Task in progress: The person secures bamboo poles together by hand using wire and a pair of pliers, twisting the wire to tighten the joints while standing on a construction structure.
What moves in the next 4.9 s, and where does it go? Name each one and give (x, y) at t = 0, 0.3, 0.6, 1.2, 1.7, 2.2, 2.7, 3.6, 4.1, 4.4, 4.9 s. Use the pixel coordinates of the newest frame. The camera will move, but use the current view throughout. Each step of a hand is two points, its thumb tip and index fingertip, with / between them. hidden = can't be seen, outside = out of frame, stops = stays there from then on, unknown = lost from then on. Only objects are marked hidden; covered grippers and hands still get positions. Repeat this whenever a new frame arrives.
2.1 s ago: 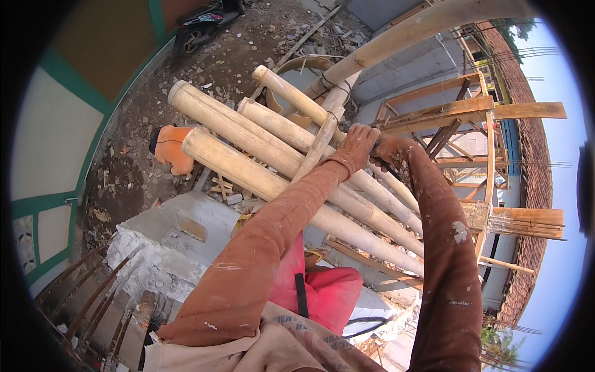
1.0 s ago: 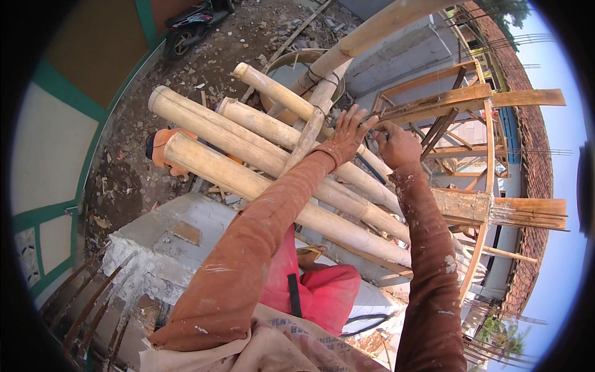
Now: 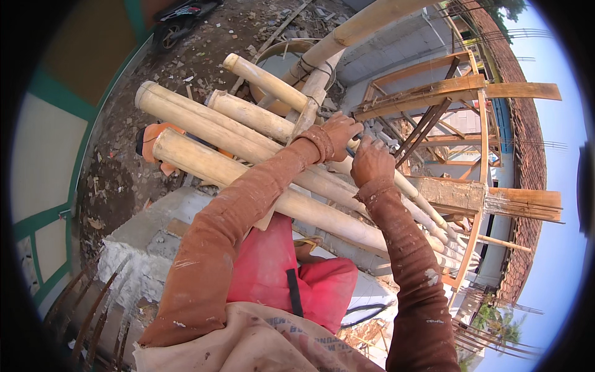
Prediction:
blue-handled pliers: (355, 141) (350, 147) (360, 141) (356, 155) (351, 171) (333, 198) (322, 209) (321, 200) (322, 230) (320, 240) (297, 244)
left hand: (343, 149)/(357, 133) (333, 155)/(356, 141) (348, 147)/(366, 133) (337, 154)/(349, 135) (269, 192)/(274, 171) (275, 191)/(283, 182) (265, 190)/(279, 171) (322, 219)/(332, 181) (327, 223)/(337, 211) (325, 235)/(329, 225) (304, 244)/(316, 238)
right hand: (364, 152)/(370, 146) (352, 163)/(359, 153) (369, 151)/(373, 147) (349, 157)/(348, 160) (366, 207)/(348, 188) (358, 229)/(341, 211) (342, 234)/(325, 218) (343, 226)/(345, 215) (322, 253)/(332, 227) (311, 253)/(312, 254) (290, 263)/(291, 261)

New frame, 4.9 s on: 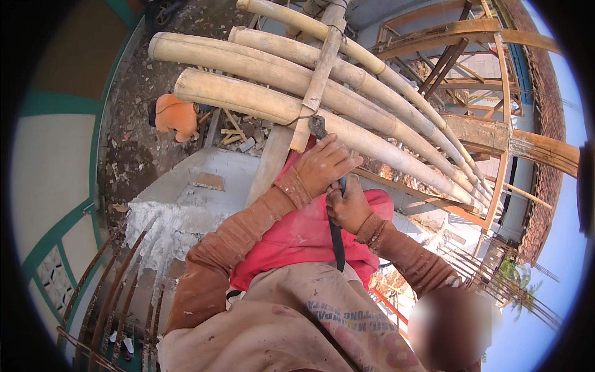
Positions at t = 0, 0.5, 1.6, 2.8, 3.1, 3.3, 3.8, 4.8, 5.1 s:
blue-handled pliers: (335, 169) (359, 151) (349, 161) hidden hidden (389, 103) (423, 166) (434, 172) (434, 172)
left hand: (342, 169)/(355, 160) (351, 157)/(367, 139) (349, 146)/(347, 145) (316, 112)/(314, 92) (330, 114)/(337, 83) (286, 76)/(284, 42) (286, 97)/(282, 79) (278, 91)/(264, 68) (272, 88)/(256, 65)
right hand: (329, 191)/(330, 189) (370, 170)/(366, 150) (352, 179)/(355, 177) (343, 133)/(343, 110) (353, 122)/(355, 96) (361, 123)/(364, 94) (400, 193)/(408, 176) (394, 196)/(411, 194) (381, 241)/(393, 257)

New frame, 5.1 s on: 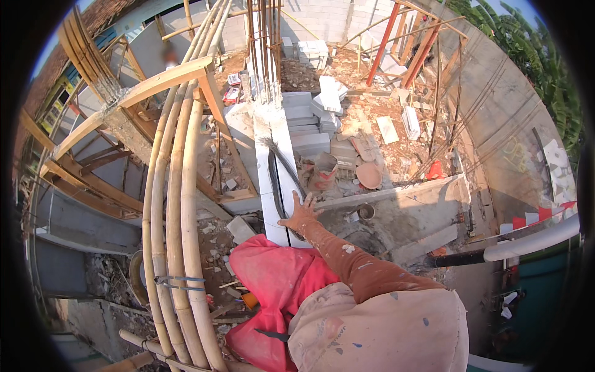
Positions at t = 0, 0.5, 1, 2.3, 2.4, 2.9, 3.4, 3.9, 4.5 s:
looped bundle of dark wire: (285, 186) (285, 186) (285, 189) (273, 200) (273, 199) (272, 200) (276, 201) (285, 183) (274, 185)
left hand: (219, 371)/outside (212, 368)/outside (237, 312)/(227, 307) (247, 267)/(251, 263) (245, 268)/(249, 264) (212, 329)/(215, 324) outside outside (196, 357)/(196, 352)
right hand: (283, 223)/(296, 190) (295, 209)/(313, 188) (297, 189)/(296, 196) (290, 203)/(283, 207) (290, 203)/(283, 207) (289, 205)/(282, 210) (289, 201)/(282, 208) (297, 190)/(296, 194) (248, 223)/(245, 203)

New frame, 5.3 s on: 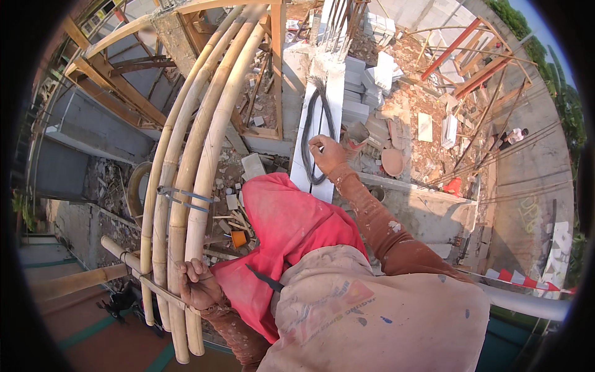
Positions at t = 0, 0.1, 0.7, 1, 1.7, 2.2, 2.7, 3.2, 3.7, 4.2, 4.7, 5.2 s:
looped bundle of dark wire: (317, 133) (317, 133) (317, 133) (323, 122) (319, 124) (319, 123) (319, 123) (312, 123) (318, 129) (308, 143) stops
thin wire strands: hidden hidden hidden hidden (308, 139) (307, 143) (307, 144) (302, 141) (277, 148) (258, 167) (243, 199) (212, 219)
left hand: (180, 273)/(184, 269) (189, 259)/(193, 255) (262, 207)/(262, 207) (298, 182)/(299, 178) (306, 173)/(303, 172) (304, 173)/(301, 170) (305, 172)/(303, 173) (305, 168)/(305, 170) (304, 172)/(299, 173) (271, 200)/(287, 201) (264, 225)/(279, 231) (224, 236)/(221, 223)
right hand: (311, 146)/(311, 142) (313, 167)/(315, 163) (312, 184)/(313, 174) (309, 167)/(314, 156) (312, 167)/(318, 157) (314, 165)/(319, 155) (315, 166)/(321, 155) (312, 167)/(319, 155) (318, 172)/(324, 159) (302, 162)/(302, 154) (237, 189)/(237, 197) (224, 223)/(230, 223)

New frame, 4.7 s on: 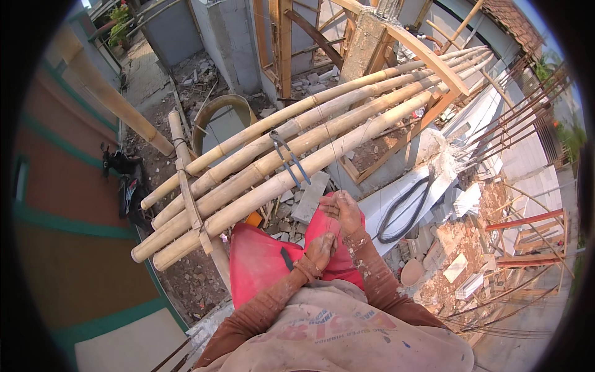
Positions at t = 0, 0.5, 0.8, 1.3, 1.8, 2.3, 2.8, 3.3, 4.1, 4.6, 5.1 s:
thin wire strands: (337, 203) (303, 193) (289, 201) (251, 188) (243, 189) (280, 175) (272, 177) (271, 174) (263, 174) (265, 173) (225, 200)
left hand: (332, 234)/(334, 247) (300, 214)/(302, 202) (291, 199)/(293, 193) (235, 173)/(242, 170) (231, 170)/(238, 167) (269, 185)/(279, 184) (266, 177)/(277, 178) (268, 176)/(279, 178) (260, 172)/(272, 176) (262, 172)/(274, 175) (208, 177)/(214, 166)
right hand: (341, 193)/(332, 197) (313, 205)/(313, 209) (310, 211)/(306, 213) (307, 227)/(303, 231) (287, 245)/(285, 242) (283, 153)/(275, 154) (273, 175)/(273, 165) (271, 169)/(270, 153) (269, 171)/(267, 163) (271, 171)/(267, 166) (248, 227)/(246, 203)

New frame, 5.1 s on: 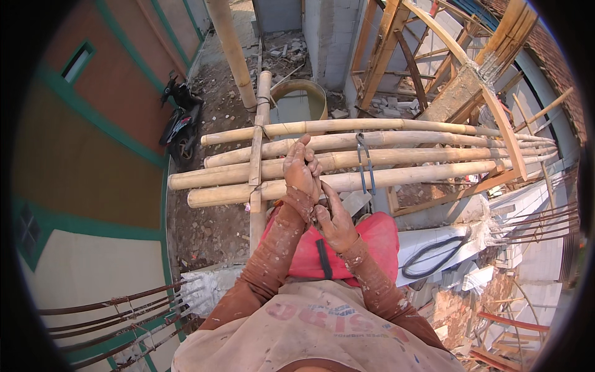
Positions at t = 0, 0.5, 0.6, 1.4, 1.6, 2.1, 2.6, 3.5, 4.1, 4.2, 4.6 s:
thin wire strands: (308, 172) (292, 183) (282, 192) (253, 219) (262, 216) (247, 208) (219, 168) (216, 156) (233, 143) (225, 153) (228, 156)
left hand: (301, 144)/(310, 138) (279, 157)/(287, 155) (263, 157)/(270, 155) (208, 175)/(213, 170) (218, 174)/(223, 169) (205, 172)/(210, 164) (222, 167)/(228, 162) (198, 153)/(200, 149) (234, 150)/(234, 147) (233, 156)/(234, 154) (232, 158)/(233, 156)
right hand: (320, 206)/(324, 184) (325, 227)/(323, 226) (320, 240)/(318, 238) (308, 266)/(302, 263) (310, 258)/(309, 258) (300, 251)/(302, 263) (276, 198)/(276, 209) (303, 210)/(303, 205) (289, 202)/(292, 196) (285, 202)/(287, 196) (283, 199)/(285, 192)

